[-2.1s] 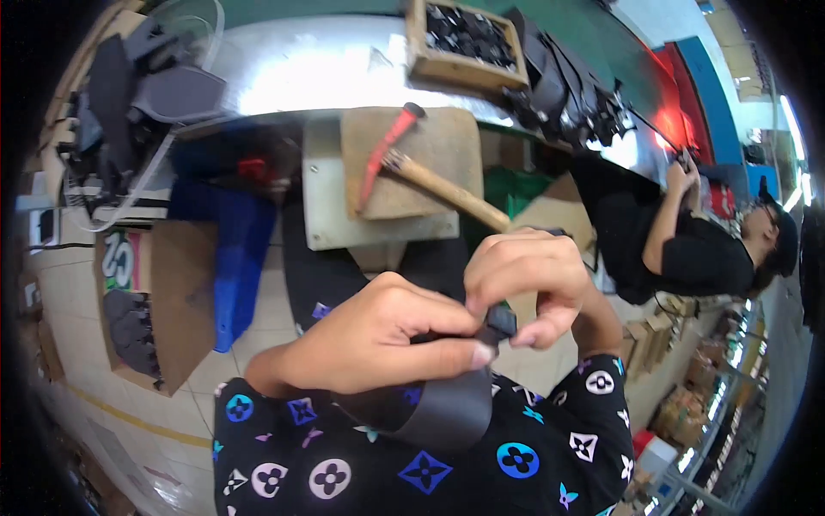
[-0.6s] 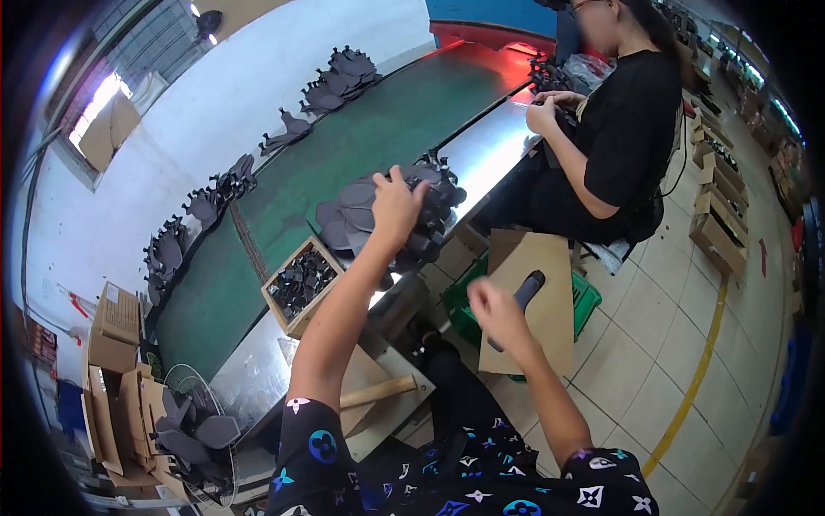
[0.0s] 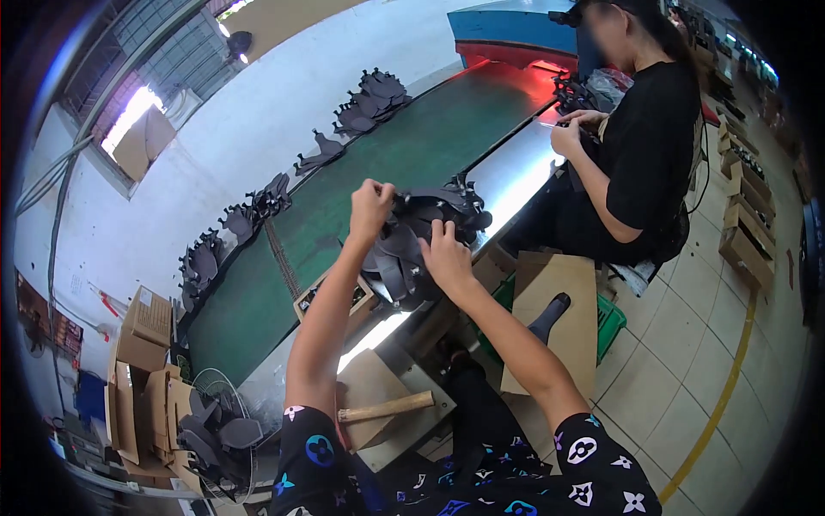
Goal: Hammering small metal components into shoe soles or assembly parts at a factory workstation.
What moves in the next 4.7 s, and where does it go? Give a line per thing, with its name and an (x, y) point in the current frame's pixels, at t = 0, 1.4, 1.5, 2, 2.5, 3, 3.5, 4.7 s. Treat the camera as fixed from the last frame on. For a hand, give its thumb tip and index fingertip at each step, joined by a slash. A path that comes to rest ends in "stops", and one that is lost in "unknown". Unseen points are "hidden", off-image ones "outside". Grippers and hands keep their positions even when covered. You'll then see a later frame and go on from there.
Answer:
red-headed hammer with wooden handle: (376, 410) (376, 410) (376, 410) (420, 405) (528, 407) (520, 414) (527, 416) (365, 362)
bunch of black shoe soles: (402, 252) (222, 421) (215, 438) stops
black heeled shoe sole: hidden hidden hidden (354, 271) (307, 270) (380, 416) (375, 410) (375, 410)
left hand: (389, 183)/(379, 192) (191, 427)/(188, 432) (183, 445)/(183, 449) (401, 296)/(371, 265) (268, 235)/(261, 222) (354, 367)/(347, 352) (331, 315)/(329, 310) (335, 402)/(326, 390)
right hand: (423, 240)/(437, 231) (221, 406)/(219, 387) (229, 426)/(219, 400) (452, 414)/(448, 400) (501, 430)/(508, 434) (485, 424)/(491, 430) (503, 428)/(515, 434) (342, 394)/(343, 384)

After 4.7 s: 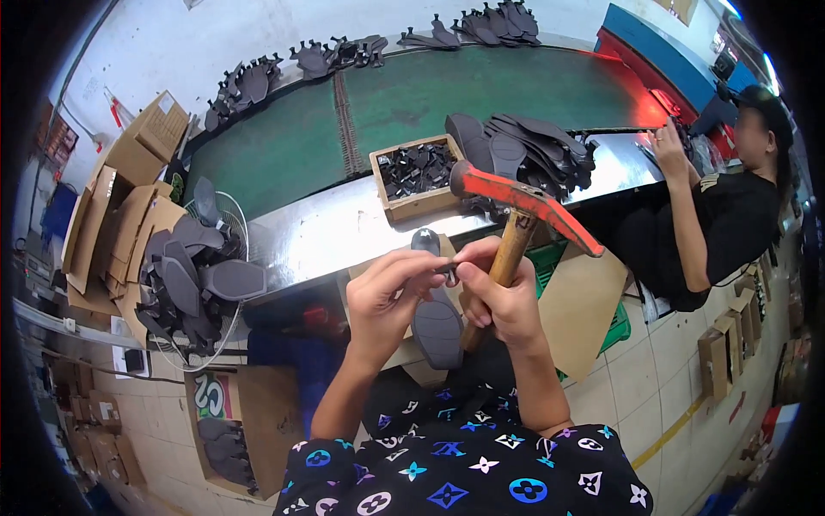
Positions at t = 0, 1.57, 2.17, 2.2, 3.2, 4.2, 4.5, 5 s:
red-headed hammer with wooden handle: (513, 245) (418, 251) (448, 258) (441, 263) (454, 250) (426, 287) stops
black heeled shoe sole: (434, 310) (441, 322) (439, 322) (439, 323) (440, 328) (442, 486) (440, 497) (449, 465)
small black heel tip with metal pin: (447, 270) hidden hidden hidden (414, 285) (455, 441) (444, 445) (426, 405)
left hand: (436, 279)/(440, 260) (418, 266)/(412, 249) (415, 265)/(417, 249) (415, 265)/(416, 249) (414, 299)/(413, 286) (431, 466)/(445, 459) (424, 472)/(431, 463) (426, 432)/(422, 413)
right hand: (462, 271)/(460, 261) (429, 262)/(423, 248) (450, 288)/(450, 261) (449, 292)/(449, 264) (456, 283)/(453, 247) (448, 447)/(436, 426) (442, 448)/(426, 424) (426, 429)/(399, 396)

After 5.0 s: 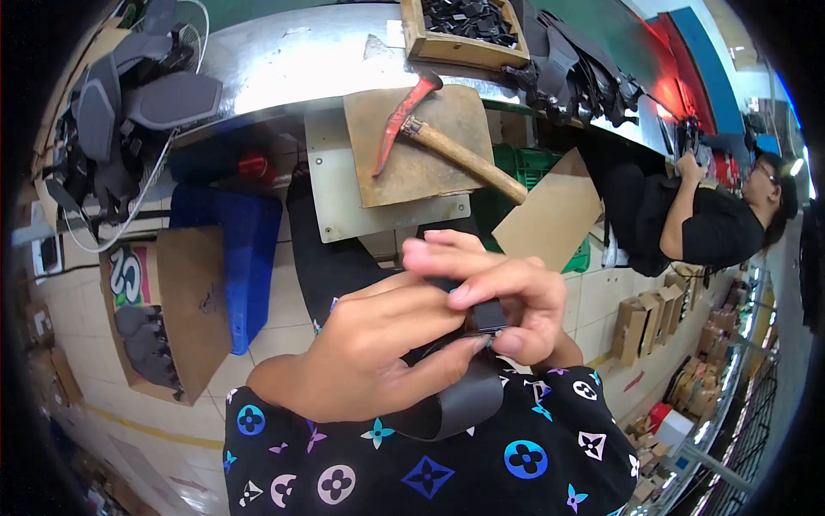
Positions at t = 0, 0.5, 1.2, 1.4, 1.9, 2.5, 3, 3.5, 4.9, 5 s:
red-headed hammer with wooden handle: (441, 142) (441, 142) (441, 142) (441, 142) (441, 142) (441, 142) (441, 142) (441, 142) (473, 169) (502, 184)
black heeled shoe sole: (464, 390) (468, 353) (499, 380) (489, 359) (483, 358) (476, 358) (385, 163) hidden hidden hidden
small black heel tip with metal pin: (486, 316) (479, 277) (510, 319) (496, 287) (505, 289) (517, 291) hidden hidden hidden hidden
black heeled shoe sole: hidden hidden hidden hidden hidden hidden hidden (574, 69) (538, 108) (485, 140)
left hand: (466, 352)/(466, 324) (474, 312)/(467, 308) (496, 352)/(506, 318) (488, 320)/(483, 300) (482, 309)/(476, 304) (488, 320)/(490, 280) (390, 183)/(373, 146) (196, 12)/(164, 1) (395, 72)/(381, 36) (407, 102)/(390, 74)
right hand: (506, 360)/(451, 300) (509, 272)/(456, 264) (514, 335)/(488, 318) (494, 293)/(477, 293) (486, 288)/(462, 288) (502, 306)/(476, 265) (555, 151)/(561, 100) (564, 95)/(584, 89) (482, 201)/(500, 186) (500, 214)/(509, 215)

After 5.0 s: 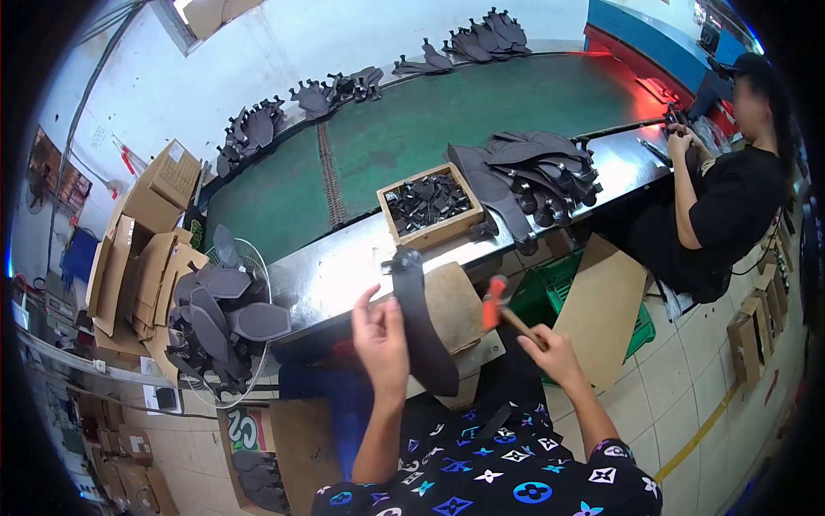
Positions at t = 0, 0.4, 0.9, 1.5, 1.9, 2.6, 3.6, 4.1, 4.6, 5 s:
red-headed hammer with wooden handle: (511, 319) (571, 332) (580, 292) (545, 266) (444, 229) (411, 269) (446, 297) (474, 289) (473, 273) (444, 328)
black heeled shoe sole: (420, 325) (438, 331) (438, 331) (438, 331) (438, 337) (452, 351) (450, 351) (450, 349) (455, 358) (465, 445)
small black heel tip with metal pin: hidden hidden hidden (476, 303) hidden hidden hidden (424, 295) (438, 321) (451, 386)
left hand: (394, 305)/(380, 288) (430, 219)/(424, 211) (440, 199)/(434, 199) (453, 325)/(454, 306) (414, 280)/(401, 265) (424, 297)/(417, 280) (429, 298)/(425, 286) (434, 311)/(386, 263) (440, 337)/(442, 324) (455, 408)/(464, 417)
right hand: (519, 343)/(531, 338) (551, 358)/(553, 345) (549, 300)/(536, 288) (486, 308)/(483, 292) (436, 273)/(433, 263) (428, 289)/(423, 276) (463, 327)/(457, 303) (475, 327)/(470, 296) (477, 307)/(472, 280) (453, 390)/(434, 372)

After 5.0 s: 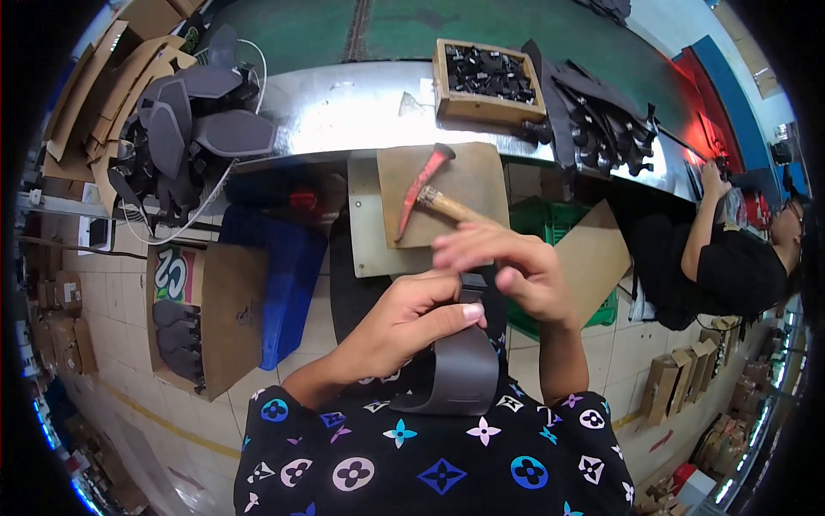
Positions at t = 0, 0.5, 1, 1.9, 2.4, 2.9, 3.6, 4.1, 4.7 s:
red-headed hammer with wooden handle: (447, 206) (447, 206) (447, 206) (447, 206) (447, 206) (447, 206) (506, 316) (541, 315) (591, 274)
black heeled shoe sole: (462, 361) (461, 359) (483, 299) hidden hidden hidden hidden hidden hidden
black heeled shoe sole: hidden hidden hidden (570, 94) (601, 61) (339, 207) hidden hidden hidden
left hand: (475, 312)/(471, 326) (485, 314)/(493, 284) (459, 319)/(466, 290) (216, 108)/(207, 92) (357, 118)/(346, 72) (346, 173)/(333, 138) (243, 25)/(256, 7) (640, 113)/(623, 95) (650, 123)/(631, 92)
right hand: (487, 289)/(459, 256) (485, 289)/(464, 266) (529, 237)/(517, 213) (572, 118)/(575, 113) (572, 75)/(567, 61) (447, 243)/(481, 191) (494, 317)/(496, 316) (525, 322)/(519, 324) (579, 279)/(570, 277)

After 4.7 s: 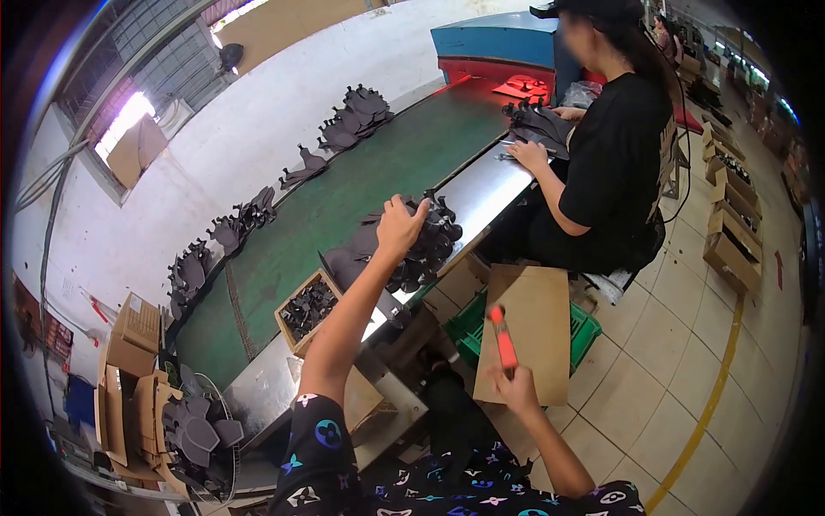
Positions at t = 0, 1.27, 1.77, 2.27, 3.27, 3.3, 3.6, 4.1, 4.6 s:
red-headed hammer with wooden handle: (504, 348) (454, 239) (446, 231) (280, 274) (441, 364) (468, 369) (556, 397) (503, 386) (482, 399)
black heeled shoe sole: hidden hidden (314, 195) (149, 398) hidden hidden hidden hidden hidden
black heeled shoe sole: hidden hidden hidden hidden (332, 271) (332, 271) (354, 264) (295, 336) (329, 410)
left hand: (424, 201)/(399, 197) (435, 199)/(423, 199) (263, 165)/(265, 176) (137, 386)/(137, 392) (353, 310)/(356, 278) (385, 319)/(389, 281) (372, 291)/(384, 275) (243, 299)/(246, 287) (289, 380)/(291, 374)
right hand: (492, 365)/(488, 369) (447, 256)/(451, 254) (439, 249)/(437, 243) (255, 297)/(244, 282) (402, 383)/(398, 384) (436, 382)/(430, 385) (533, 409)/(532, 413) (485, 402)/(485, 406) (457, 416)/(456, 422)

